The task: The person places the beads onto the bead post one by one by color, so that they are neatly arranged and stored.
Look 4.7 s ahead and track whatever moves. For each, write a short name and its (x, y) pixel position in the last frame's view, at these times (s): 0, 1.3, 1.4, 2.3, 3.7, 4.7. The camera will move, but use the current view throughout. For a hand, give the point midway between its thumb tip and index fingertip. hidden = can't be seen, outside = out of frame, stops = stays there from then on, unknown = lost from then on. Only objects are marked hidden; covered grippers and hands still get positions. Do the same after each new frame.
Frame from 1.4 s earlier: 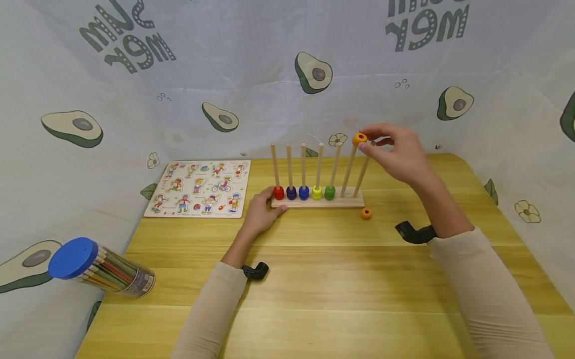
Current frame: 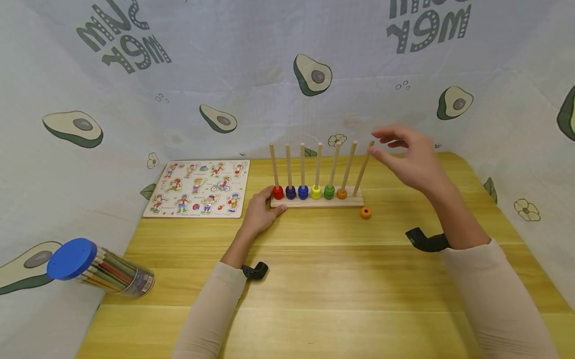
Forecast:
orange wooden bead: (366, 212) (365, 214) (364, 214) (365, 212) (379, 145) (355, 143)
right hand: (383, 142) (380, 205) (379, 206) (376, 212) (391, 144) (366, 141)

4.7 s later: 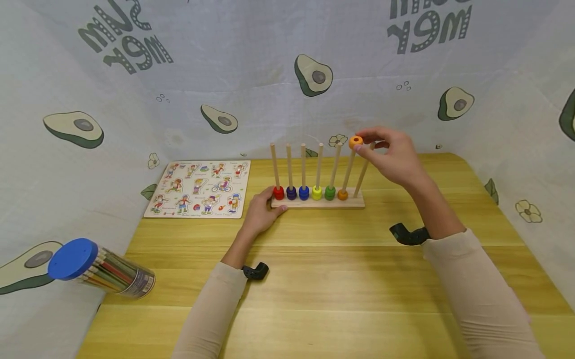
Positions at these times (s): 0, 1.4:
orange wooden bead: (356, 143) (348, 172)

